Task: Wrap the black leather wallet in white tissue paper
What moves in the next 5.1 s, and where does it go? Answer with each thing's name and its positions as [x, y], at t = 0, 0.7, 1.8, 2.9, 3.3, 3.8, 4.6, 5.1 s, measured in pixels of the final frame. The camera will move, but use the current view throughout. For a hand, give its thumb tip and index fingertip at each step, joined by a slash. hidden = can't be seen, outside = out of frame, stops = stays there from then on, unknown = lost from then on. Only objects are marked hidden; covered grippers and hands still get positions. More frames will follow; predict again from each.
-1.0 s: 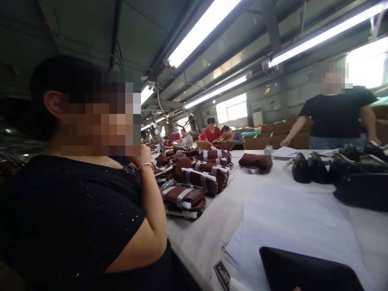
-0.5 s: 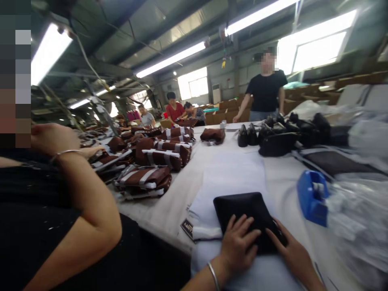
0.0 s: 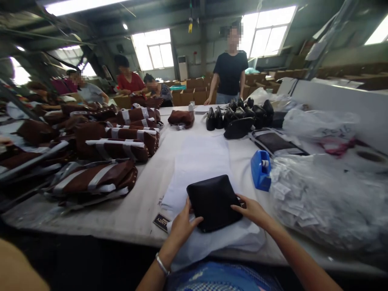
black leather wallet: [214, 202] [213, 198] [205, 187] [208, 192] stops
white tissue paper sheet: [209, 218] [207, 221] [206, 206] [206, 206] [206, 206] [205, 193] [206, 211] [206, 216]
left hand: [200, 218]/[189, 195] [221, 258]/[227, 244] [198, 196]/[196, 182] [203, 200]/[203, 185] [201, 201]/[203, 186] [204, 200]/[203, 187] [183, 161]/[181, 159] [185, 181]/[189, 166]
right hand: [233, 205]/[232, 194] [230, 199]/[227, 199] [218, 186]/[216, 189] [235, 193]/[231, 191] [214, 154]/[211, 153] [206, 152]/[205, 152] [212, 158]/[209, 156] [220, 174]/[210, 174]

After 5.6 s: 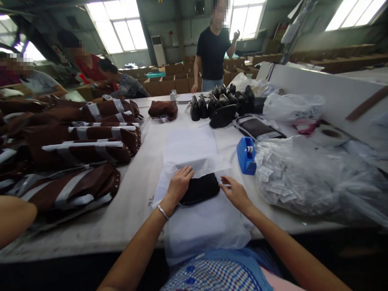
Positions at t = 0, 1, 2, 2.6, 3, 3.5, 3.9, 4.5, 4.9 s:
white tissue paper sheet: [203, 208] [205, 206] [203, 202] [202, 203] [200, 200] stops
left hand: [188, 177]/[195, 173] [193, 196]/[200, 188] [202, 200]/[207, 189] [203, 201]/[207, 191] unknown
right hand: [220, 184]/[219, 178] [225, 196]/[224, 193] [222, 206]/[214, 195] [230, 241]/[222, 237] [228, 256]/[222, 242] [231, 245]/[224, 242] [232, 244]/[224, 243] [228, 245]/[228, 241] [230, 239]/[226, 239]

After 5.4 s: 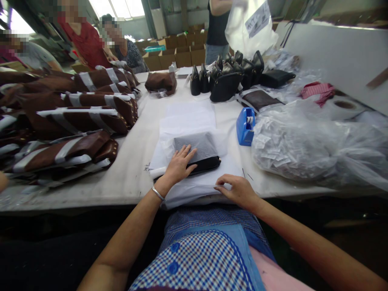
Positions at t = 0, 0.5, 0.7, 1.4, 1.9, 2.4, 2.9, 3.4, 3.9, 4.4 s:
white tissue paper sheet: [196, 166] [194, 156] [194, 152] [193, 146] [192, 151] [195, 154] [192, 153] [189, 154] stops
left hand: [196, 165]/[197, 150] [195, 146]/[194, 154] [194, 161]/[192, 155] unknown
right hand: [216, 186]/[218, 187] [213, 154]/[211, 154] [209, 146]/[207, 146] [207, 145]/[205, 145] [207, 143]/[206, 142] [217, 138]/[214, 134] [195, 158]/[192, 145] [196, 159]/[194, 145] [196, 157]/[193, 143] [195, 157]/[193, 141]

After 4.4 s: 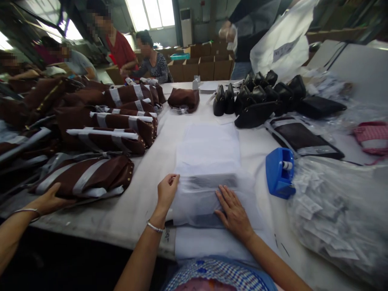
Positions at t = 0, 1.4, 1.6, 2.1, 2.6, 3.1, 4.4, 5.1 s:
left hand: [178, 175]/[178, 178] [201, 193]/[203, 193] [200, 192]/[202, 189] [197, 187]/[198, 182] [212, 201]/[218, 195] [207, 201]/[219, 192] unknown
right hand: [217, 209]/[218, 192] [224, 193]/[229, 192] [224, 189]/[228, 190] [226, 185]/[225, 182] [227, 183]/[227, 178] [281, 193]/[277, 185] [311, 201]/[303, 198] [296, 190]/[314, 185]

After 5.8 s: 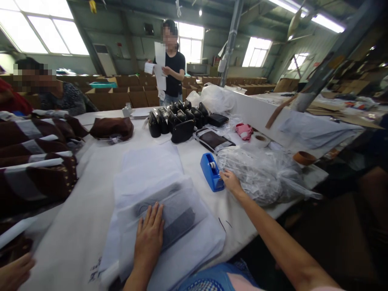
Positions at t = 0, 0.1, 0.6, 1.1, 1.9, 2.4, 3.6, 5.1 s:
piece of clear tape: hidden hidden hidden [222, 188] [200, 201] [168, 195] hidden hidden
right hand: [220, 172]/[219, 177] [219, 172]/[218, 177] [222, 175]/[221, 177] [224, 188]/[223, 190] [204, 203]/[202, 204] [171, 203]/[175, 202] [193, 164]/[193, 163] [229, 194]/[226, 193]

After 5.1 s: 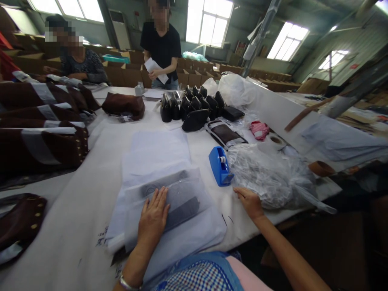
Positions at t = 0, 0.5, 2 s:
piece of clear tape: [232, 185] [195, 200] [158, 183]
left hand: [167, 204]/[167, 189] [151, 198]/[151, 182] [143, 190]/[146, 176]
right hand: [237, 191]/[233, 190] [203, 201]/[197, 202] [168, 171]/[166, 166]

